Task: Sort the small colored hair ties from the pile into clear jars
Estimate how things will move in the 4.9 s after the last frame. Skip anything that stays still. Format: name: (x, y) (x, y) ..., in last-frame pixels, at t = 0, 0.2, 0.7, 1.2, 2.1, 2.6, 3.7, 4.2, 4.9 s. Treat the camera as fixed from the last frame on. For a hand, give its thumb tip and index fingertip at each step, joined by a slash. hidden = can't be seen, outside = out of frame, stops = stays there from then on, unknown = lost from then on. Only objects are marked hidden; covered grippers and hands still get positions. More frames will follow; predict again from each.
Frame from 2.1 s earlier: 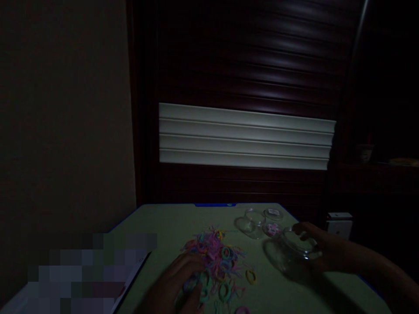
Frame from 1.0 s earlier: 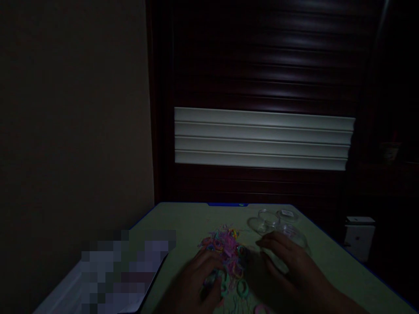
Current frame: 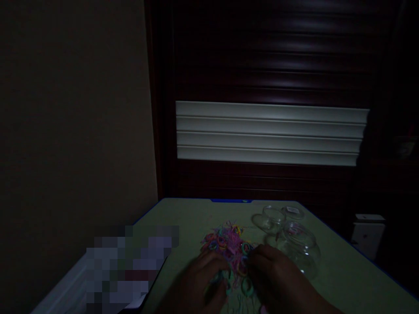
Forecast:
blue hair tie: hidden hidden hidden hidden (238, 253) (245, 269) (293, 211) (297, 219) (296, 217)
left hand: (220, 282)/(233, 275) (220, 281)/(234, 275) (229, 273)/(242, 268) (246, 269)/(252, 270) (238, 254)/(239, 259) (238, 273)/(243, 277) stops
right hand: (252, 268)/(247, 277) (253, 270)/(248, 277) (257, 261)/(257, 271) (269, 248)/(259, 241) (266, 251)/(256, 247) (256, 274)/(244, 269) (301, 217)/(297, 217) (300, 216)/(297, 220) (298, 217)/(295, 222)

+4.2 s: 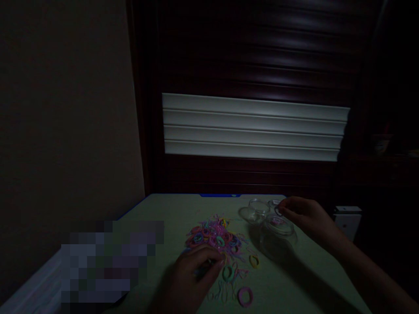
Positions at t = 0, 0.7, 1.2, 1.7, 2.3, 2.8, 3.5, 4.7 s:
green hair tie: (227, 273) (227, 273) (227, 273) (228, 273) (229, 274) (228, 260) (231, 269) (268, 214)
left hand: (220, 262)/(225, 267) (220, 262)/(225, 267) (220, 265)/(227, 269) (229, 283)/(232, 285) (229, 277)/(232, 285) (221, 265)/(231, 264) (224, 271)/(229, 271) (223, 270)/(229, 274)
right hand: (280, 207)/(278, 211) (278, 207)/(276, 213) (243, 269)/(245, 278) (244, 263)/(251, 274) (245, 265)/(250, 274) (245, 263)/(246, 275) (238, 276)/(230, 268) (277, 219)/(271, 217)

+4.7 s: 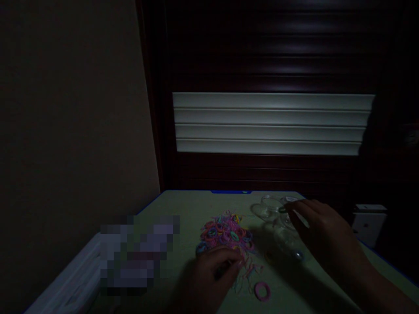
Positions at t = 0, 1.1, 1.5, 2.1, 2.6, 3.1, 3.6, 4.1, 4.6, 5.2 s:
mint green hair tie: hidden hidden (224, 266) (224, 260) (233, 252) (233, 251) (243, 263) (244, 266) (266, 220) (295, 215)
left hand: (238, 263)/(244, 267) (239, 266)/(247, 271) (222, 259)/(226, 270) (217, 271)/(226, 278) (227, 257)/(231, 255) (227, 256)/(231, 255) (236, 269)/(240, 266) (237, 272)/(242, 268) (235, 268)/(240, 268) (236, 268)/(241, 267)
right hand: (293, 215)/(286, 212) (266, 247)/(262, 250) (264, 243)/(262, 253) (264, 248)/(265, 259) (263, 250)/(267, 267) (261, 252)/(259, 269) (255, 276)/(243, 266) (257, 274)/(244, 273) (278, 235)/(268, 227) (309, 220)/(296, 216)

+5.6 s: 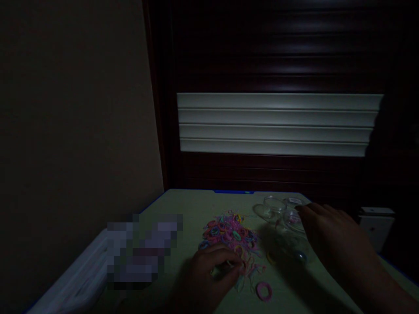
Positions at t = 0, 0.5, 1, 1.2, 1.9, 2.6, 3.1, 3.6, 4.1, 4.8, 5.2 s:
coral hair tie: hidden hidden hidden (243, 262) (242, 253) (249, 261) (285, 214) (299, 217) hidden hidden hidden
left hand: (237, 268)/(244, 269) (237, 268)/(246, 272) (242, 270)/(249, 275) (243, 269)/(249, 273) (238, 255)/(246, 255) (244, 266)/(252, 263) (238, 262)/(244, 263) (238, 262)/(243, 263) (238, 266)/(246, 270) (261, 298)/(259, 304) (267, 289)/(268, 298)
right hand: (310, 222)/(297, 217) (266, 252)/(267, 269) (269, 249)/(267, 262) (268, 249)/(268, 264) (263, 250)/(256, 265) (256, 264)/(247, 269) (294, 222)/(284, 217) (313, 222)/(300, 220) (277, 238)/(269, 238) unknown

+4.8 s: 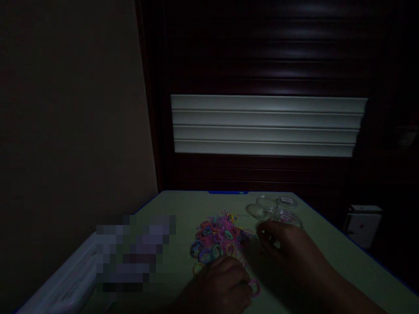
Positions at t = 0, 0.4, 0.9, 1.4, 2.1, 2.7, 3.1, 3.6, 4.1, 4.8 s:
pink hair tie: (253, 287) (254, 281) (238, 247) (244, 253) (269, 217) (284, 213) hidden hidden hidden hidden
left hand: (251, 295)/(249, 300) (256, 285)/(257, 294) (239, 246)/(243, 249) (240, 255)/(244, 257) (237, 255)/(242, 258) (238, 256)/(242, 258) (242, 265)/(248, 269) (232, 254)/(236, 256) (232, 255)/(235, 255) (228, 249)/(235, 251)

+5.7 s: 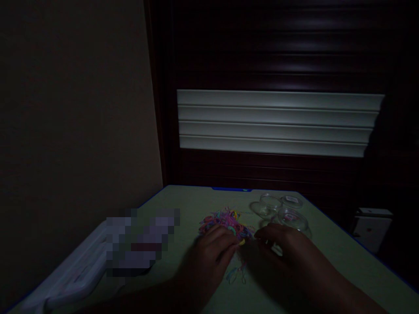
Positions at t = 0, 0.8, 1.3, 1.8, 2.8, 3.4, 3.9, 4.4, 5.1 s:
yellow hair tie: (242, 242) (246, 248) (290, 211) hidden hidden hidden hidden hidden hidden
yellow hair tie: (265, 252) (265, 252) (265, 252) (265, 252) hidden hidden (256, 243) (248, 240) (252, 245)
left hand: (236, 246)/(241, 248) (240, 253)/(248, 252) (238, 249)/(245, 249) (238, 248)/(246, 249) (265, 271)/(264, 279) (258, 254)/(264, 256) (253, 245)/(261, 250) (242, 242)/(248, 241) (246, 248)/(251, 247)
right hand: (261, 243)/(258, 252) (257, 253)/(248, 253) (306, 225)/(290, 216) (306, 226)/(291, 218) (276, 221)/(272, 226) (278, 218)/(273, 222) (275, 221)/(268, 224) (262, 240)/(252, 236) (260, 249)/(254, 250)

